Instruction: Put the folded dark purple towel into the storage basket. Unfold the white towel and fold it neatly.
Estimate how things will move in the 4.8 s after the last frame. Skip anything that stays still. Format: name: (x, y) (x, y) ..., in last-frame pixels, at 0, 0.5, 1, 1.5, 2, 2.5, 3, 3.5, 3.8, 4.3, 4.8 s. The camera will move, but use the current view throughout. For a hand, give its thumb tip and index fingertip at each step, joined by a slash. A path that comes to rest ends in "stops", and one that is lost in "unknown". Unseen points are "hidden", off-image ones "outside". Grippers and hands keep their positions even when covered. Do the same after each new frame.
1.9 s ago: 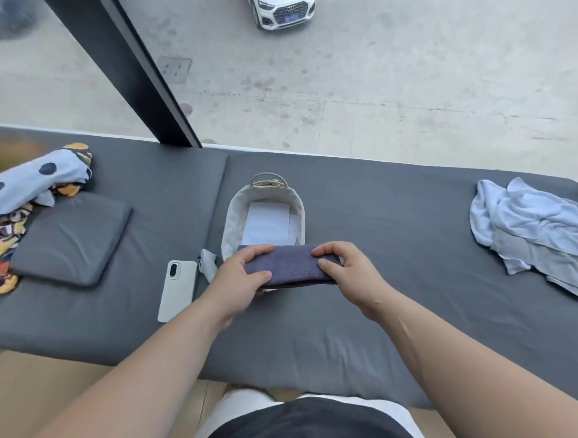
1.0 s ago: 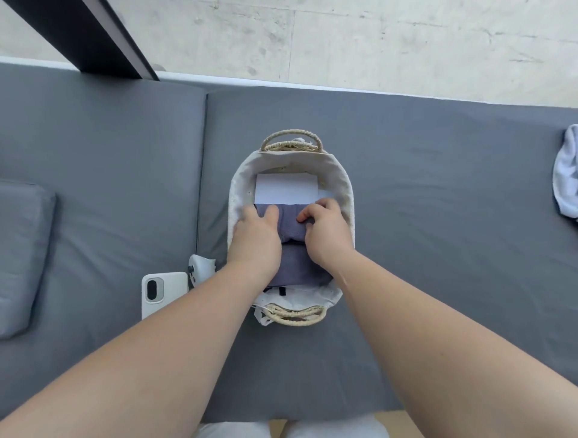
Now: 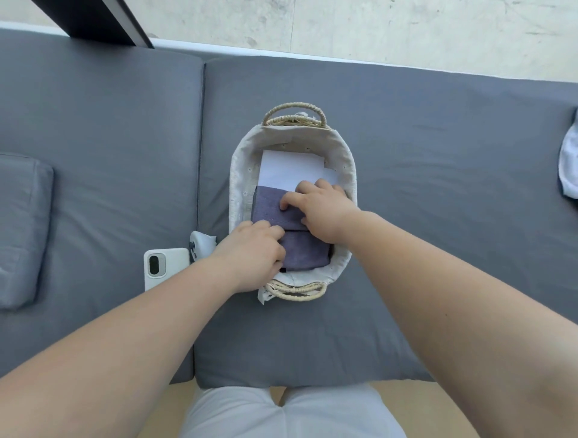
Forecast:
folded dark purple towel: (282, 209) (288, 206) (288, 204) (293, 209) stops
left hand: (284, 257)/(280, 259) (286, 245)/(279, 205) (287, 241)/(281, 203) (307, 270)/(290, 233) (446, 389)/(413, 326) outside outside outside outside outside outside
right hand: (304, 212)/(282, 204) (298, 246)/(306, 209) (292, 245)/(305, 205) (373, 269)/(369, 229) (551, 408)/(557, 347) outside outside outside outside outside outside

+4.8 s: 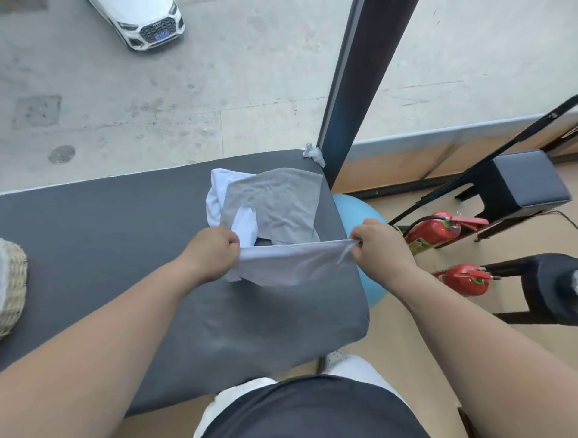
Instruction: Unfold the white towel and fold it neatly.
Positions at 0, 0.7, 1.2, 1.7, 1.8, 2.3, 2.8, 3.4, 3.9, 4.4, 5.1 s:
white towel: (289, 262) (286, 394) (261, 364) (257, 332) (258, 325) (253, 319) (254, 318) (258, 313) (252, 313) (251, 313) (237, 317)
left hand: (226, 243)/(225, 255) (226, 422)/(207, 429) (189, 365)/(183, 378) (206, 290)/(197, 299) (208, 280)/(200, 288) (239, 310)/(221, 291) (220, 299)/(213, 281) (179, 343)/(171, 351) (145, 328)/(134, 329) (146, 327)/(150, 340) (169, 363)/(171, 344)
right hand: (361, 244)/(356, 246) (366, 355)/(386, 362) (327, 330)/(335, 339) (309, 272)/(308, 275) (309, 262)/(307, 264) (271, 295)/(283, 269) (274, 281)/(283, 258) (218, 311)/(223, 287) (216, 312)/(223, 287) (216, 313)/(222, 287) (160, 329)/(176, 319)

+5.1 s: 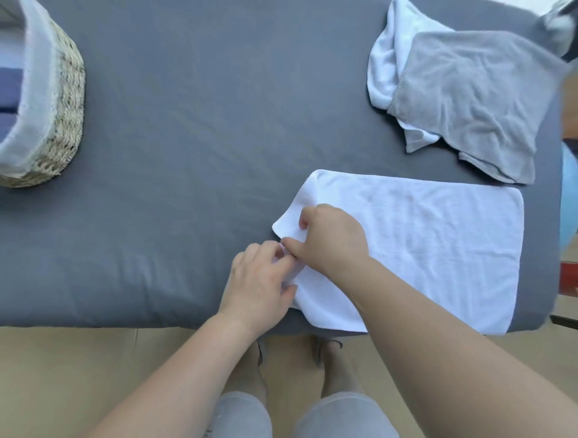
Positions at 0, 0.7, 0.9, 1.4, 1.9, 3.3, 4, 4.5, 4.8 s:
white towel: (397, 253) (367, 249) (363, 248) (394, 251) (417, 254) (433, 256) (372, 243) (286, 230) (282, 234)
left hand: (288, 286)/(296, 262) (223, 285)/(222, 283) (212, 289)/(207, 294) (321, 316)/(318, 309) (450, 315)/(454, 302) (372, 284)/(362, 286) (297, 285)/(283, 297) (211, 273)/(190, 278) (338, 301)/(320, 293)
right hand: (286, 236)/(306, 229) (252, 179)/(253, 187) (242, 184)/(243, 190) (325, 180)/(329, 191) (460, 199)/(464, 206) (381, 217)/(375, 197) (301, 202)/(302, 178) (219, 204)/(218, 182) (336, 196)/(334, 186)

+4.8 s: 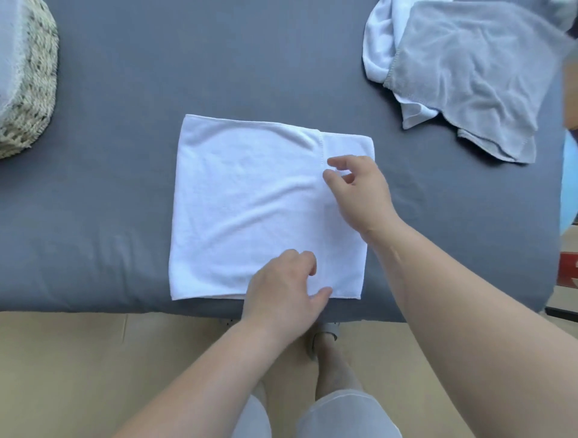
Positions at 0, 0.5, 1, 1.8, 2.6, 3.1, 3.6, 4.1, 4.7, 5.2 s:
white towel: (271, 212) (272, 210) (272, 210) (292, 210) (298, 215) (290, 211) (292, 209) (291, 213) (299, 195) (299, 210)
left hand: (329, 282)/(310, 273) (315, 286)/(314, 285) (310, 283)/(313, 286) (353, 292)/(350, 295) (296, 220)/(280, 186) (277, 171)/(251, 125) (262, 155)/(248, 115) (242, 129)/(245, 124) (225, 166)/(230, 164) (207, 238)/(219, 242)
right hand: (328, 171)/(326, 162) (311, 169)/(311, 154) (311, 164)/(309, 147) (381, 178)/(368, 159) (318, 202)/(335, 162) (286, 262)/(300, 201) (333, 142)/(340, 119) (342, 137)/(345, 136) (362, 176)/(357, 173) (377, 239)/(364, 237)

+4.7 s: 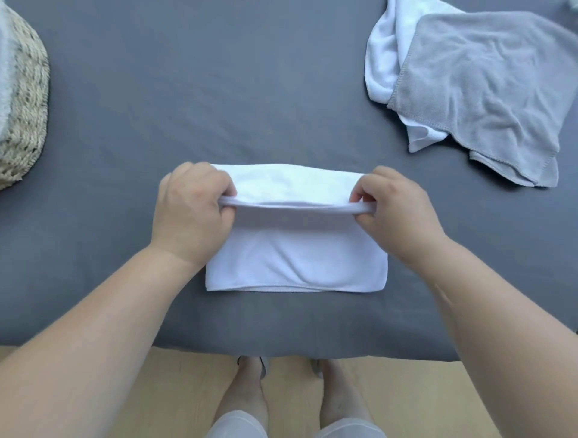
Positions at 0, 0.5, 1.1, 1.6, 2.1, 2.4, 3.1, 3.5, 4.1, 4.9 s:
white towel: (296, 228) (296, 244) (294, 250) (293, 252) (293, 252) (295, 252) (292, 253) (297, 252) (307, 257) (365, 254)
left hand: (218, 200)/(222, 199) (200, 275)/(212, 280) (203, 292)/(214, 297) (269, 242)/(255, 201) (271, 260)/(227, 200) (281, 249)/(268, 200) (239, 246)/(193, 209) (233, 241)/(211, 235) (267, 230)/(254, 224) (359, 231)/(356, 209)
right hand: (364, 207)/(358, 204) (381, 273)/(367, 272) (380, 288)/(359, 287) (282, 230)/(291, 194) (322, 241)/(352, 193) (291, 244)/(299, 201) (276, 245)/(304, 197) (263, 251)/(301, 204) (294, 242)/(319, 199) (382, 249)/(400, 237)

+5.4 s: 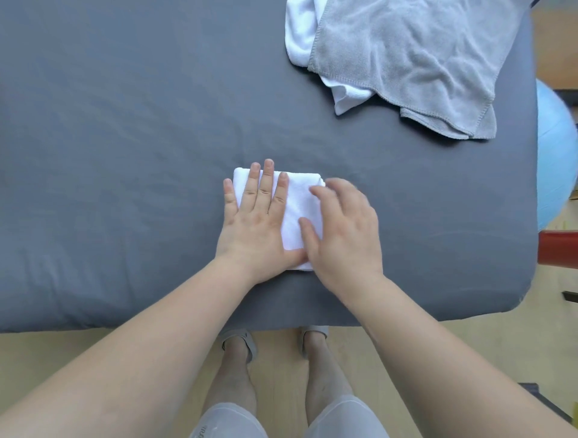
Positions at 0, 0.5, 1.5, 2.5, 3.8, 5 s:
white towel: (282, 219) (282, 219) (265, 239) (266, 213) (269, 219) (230, 239)
left hand: (312, 233)/(278, 170) (307, 239)/(277, 172) (260, 213)/(251, 173) (235, 206)/(258, 176) (270, 195)/(262, 158) (204, 246)/(185, 183)
right hand: (306, 217)/(315, 191) (281, 236)/(300, 186) (283, 252)/(309, 201) (305, 208)/(287, 187) (270, 210)/(287, 166) (271, 240)/(268, 165)

